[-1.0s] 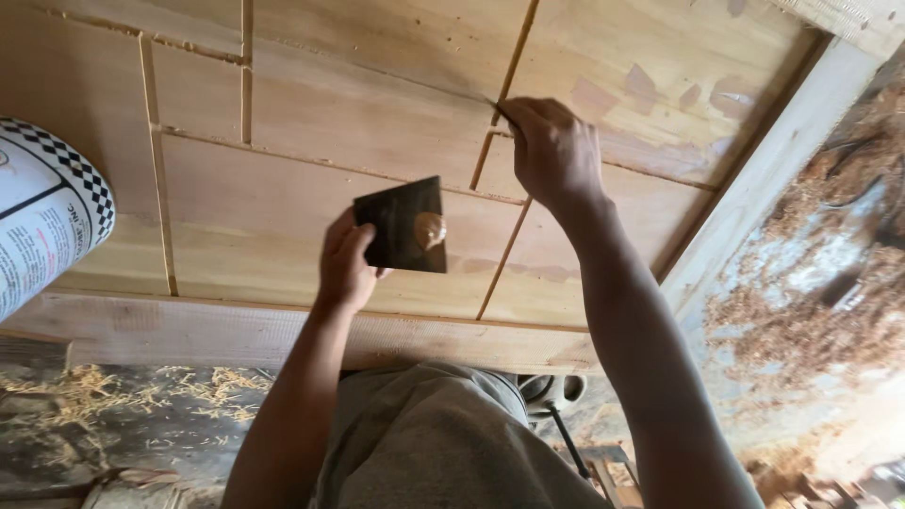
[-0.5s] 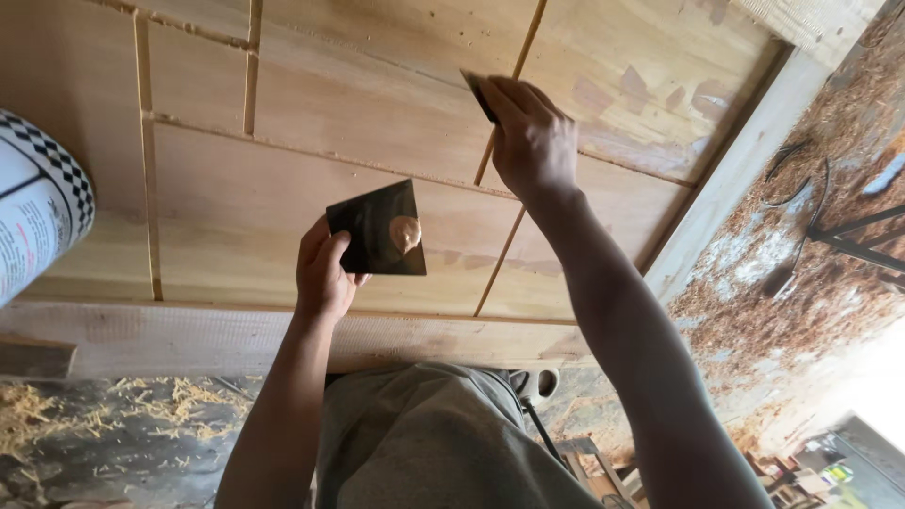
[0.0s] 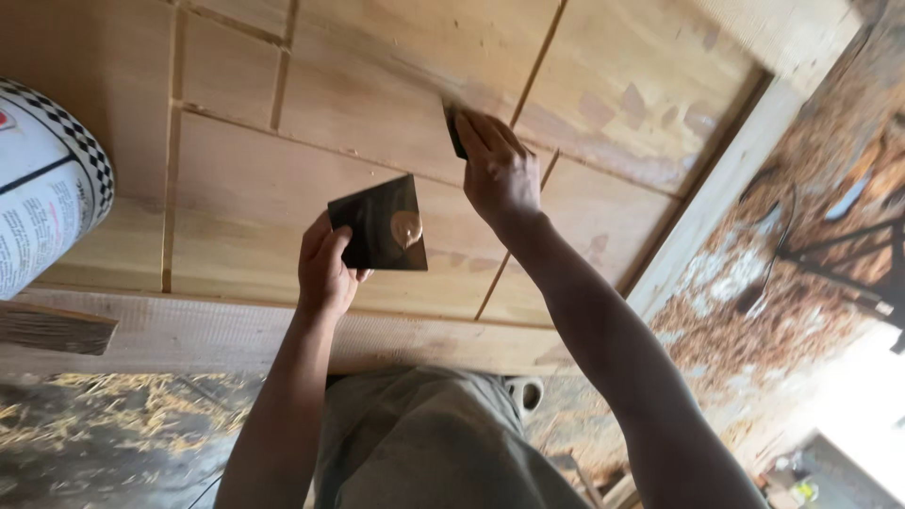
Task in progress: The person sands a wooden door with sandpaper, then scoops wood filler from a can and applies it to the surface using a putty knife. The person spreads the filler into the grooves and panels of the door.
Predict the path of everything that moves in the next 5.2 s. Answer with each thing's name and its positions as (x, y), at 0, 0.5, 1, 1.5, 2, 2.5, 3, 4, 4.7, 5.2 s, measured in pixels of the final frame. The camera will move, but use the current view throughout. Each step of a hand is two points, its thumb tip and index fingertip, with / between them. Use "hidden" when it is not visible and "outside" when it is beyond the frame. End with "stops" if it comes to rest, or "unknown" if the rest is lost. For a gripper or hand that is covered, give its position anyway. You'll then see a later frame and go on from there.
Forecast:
dark square metal plate with a blob of filler: (380, 226) (364, 228) (352, 226) (344, 224) (316, 200) (303, 171) (306, 208) (326, 216) (311, 214) (323, 211)
thin dark metal putty scraper: (457, 129) (443, 87) (413, 95) (371, 85) (384, 168) (393, 213) (346, 77) (440, 80) outside outside
left hand: (346, 225)/(359, 216) (330, 232)/(344, 222) (320, 231)/(333, 216) (313, 239)/(322, 228) (288, 204)/(303, 189) (276, 187)/(292, 167) (276, 220)/(285, 210) (294, 219)/(305, 206) (281, 228)/(294, 219) (293, 224)/(307, 213)
right hand: (482, 120)/(463, 95) (463, 110)/(439, 80) (424, 94)/(406, 71) (400, 81)/(377, 60) (392, 165)/(368, 155) (402, 192)/(377, 193) (376, 79)/(352, 60) (443, 71)/(430, 58) outside outside

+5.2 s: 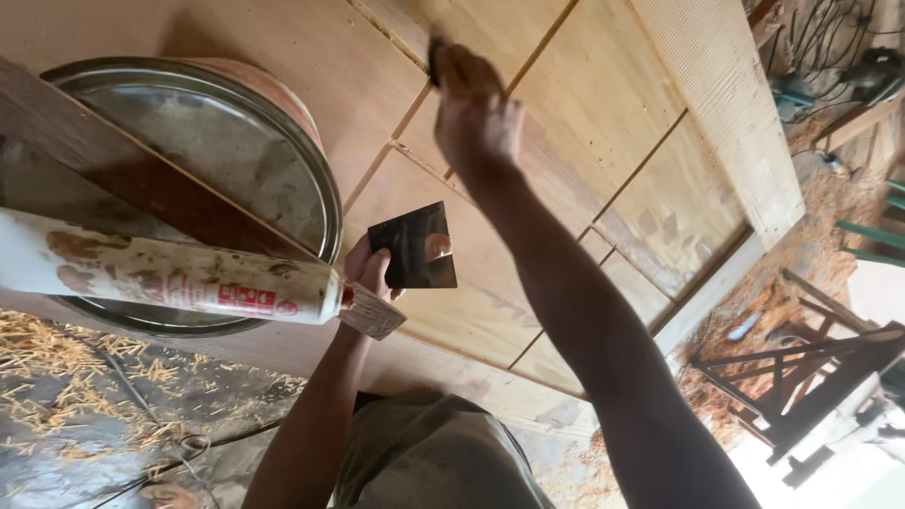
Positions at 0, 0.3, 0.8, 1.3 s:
dark square metal plate with a blob of filler: (414, 249) (408, 260) (409, 266) (430, 300)
thin dark metal putty scraper: (437, 58) (426, 29) (377, 34) (544, 318)
left hand: (385, 252)/(398, 246) (372, 261)/(382, 257) (381, 264)/(389, 267) (404, 295)/(418, 291)
right hand: (461, 84)/(446, 59) (431, 64)/(418, 44) (398, 41)/(375, 20) (546, 324)/(552, 306)

